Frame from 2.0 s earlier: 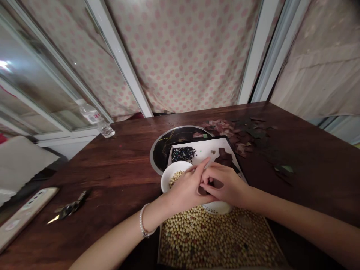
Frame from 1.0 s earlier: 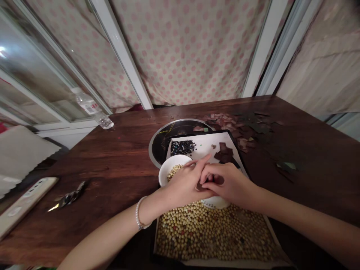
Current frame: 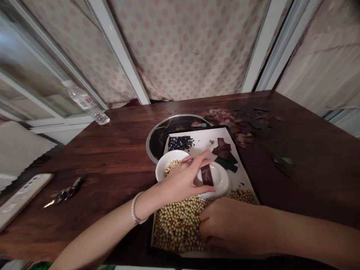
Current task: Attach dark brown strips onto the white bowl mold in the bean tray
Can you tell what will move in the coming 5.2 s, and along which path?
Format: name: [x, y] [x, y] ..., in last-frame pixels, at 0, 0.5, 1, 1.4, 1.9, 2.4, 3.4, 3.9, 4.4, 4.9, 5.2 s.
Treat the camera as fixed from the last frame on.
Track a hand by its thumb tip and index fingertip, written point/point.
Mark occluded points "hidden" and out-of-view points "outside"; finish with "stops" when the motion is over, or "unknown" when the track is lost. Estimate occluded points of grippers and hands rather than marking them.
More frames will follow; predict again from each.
left hand: [215, 192]/[213, 151] [215, 192]/[214, 151] [211, 191]/[215, 153] [214, 192]/[212, 153] [213, 190]/[212, 154] [213, 190]/[213, 154] [213, 190]/[213, 155] [209, 185]/[206, 146] [213, 190]/[211, 149] [214, 191]/[208, 143] [212, 190]/[209, 146]
right hand: [210, 242]/[214, 245] [208, 249]/[209, 254] [208, 223]/[207, 228] [213, 175]/[213, 179] [214, 175]/[212, 177] [214, 174]/[212, 176] [214, 177]/[212, 181] [200, 173]/[200, 178] [211, 236]/[214, 239] [205, 240]/[206, 244] [204, 246]/[206, 250]

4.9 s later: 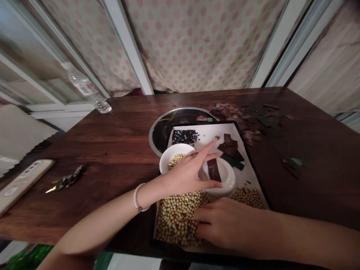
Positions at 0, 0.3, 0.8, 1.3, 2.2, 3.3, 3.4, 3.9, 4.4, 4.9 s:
left hand: [220, 187]/[218, 138] [218, 186]/[218, 140] [218, 186]/[220, 148] stops
right hand: [208, 235]/[209, 240] [207, 241]/[209, 245] [211, 246]/[212, 249] [203, 244]/[205, 244] [215, 173]/[215, 176] [217, 172]/[217, 176] [218, 173]/[215, 177] [218, 174]/[215, 178] [219, 174]/[216, 176] [221, 175]/[218, 176]

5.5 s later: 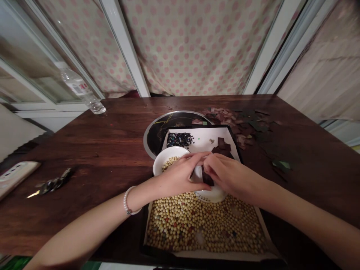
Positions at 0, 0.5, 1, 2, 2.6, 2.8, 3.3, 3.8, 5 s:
stack of dark green and brown strips: hidden hidden hidden [226, 164] [226, 164] [226, 164] [226, 164] [226, 164] [221, 147]
left hand: [211, 191]/[214, 154] [211, 190]/[213, 155] [211, 190]/[212, 152] [210, 188]/[210, 140] [211, 189]/[209, 140] [210, 188]/[209, 140] [211, 188]/[210, 141] [212, 189]/[211, 142] [209, 187]/[213, 148]
right hand: [213, 176]/[210, 178] [211, 176]/[208, 178] [209, 177]/[203, 178] [199, 242]/[201, 246] [193, 252]/[200, 251] [195, 246]/[200, 248] [196, 246]/[201, 247] [219, 250]/[214, 260] [226, 155]/[215, 147]

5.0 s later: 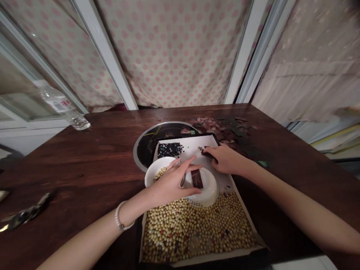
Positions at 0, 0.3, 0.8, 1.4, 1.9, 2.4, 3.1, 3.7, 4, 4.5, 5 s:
stack of dark green and brown strips: [209, 154] [210, 148] [219, 139] [208, 151] [205, 158] stops
wide dark brown leaf piece: [210, 156] [210, 156] [210, 156] [207, 149] [205, 144] [221, 133] hidden hidden hidden hidden hidden
right hand: [214, 161]/[204, 155] [217, 152]/[206, 146] [218, 144]/[212, 137] [210, 148]/[208, 145] [216, 147]/[202, 145] [221, 141]/[210, 137] unknown

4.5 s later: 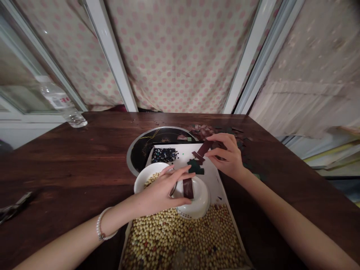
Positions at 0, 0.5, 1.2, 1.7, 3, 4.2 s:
stack of dark green and brown strips: [196, 167] [196, 169] [196, 167] [197, 167] [201, 167] [205, 175]
right hand: [208, 153]/[206, 159] [197, 175]/[190, 167] [197, 173]/[189, 164] [197, 175]/[190, 165] [208, 163]/[199, 161] [205, 172]/[200, 172]

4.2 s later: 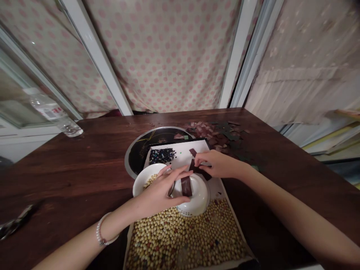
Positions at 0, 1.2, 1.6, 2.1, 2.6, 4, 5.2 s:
narrow dark brown strip: [193, 152] [193, 152] [193, 153] [193, 154] [194, 153] [191, 122] [198, 123]
short dark brown strip: [192, 164] [194, 153] [189, 154] [184, 159] stops
right hand: [203, 169]/[197, 170] [200, 157]/[197, 156] [197, 159]/[194, 151] [195, 149]/[196, 152] [202, 155]/[194, 151] [199, 143]/[212, 121] [211, 118]/[209, 112]

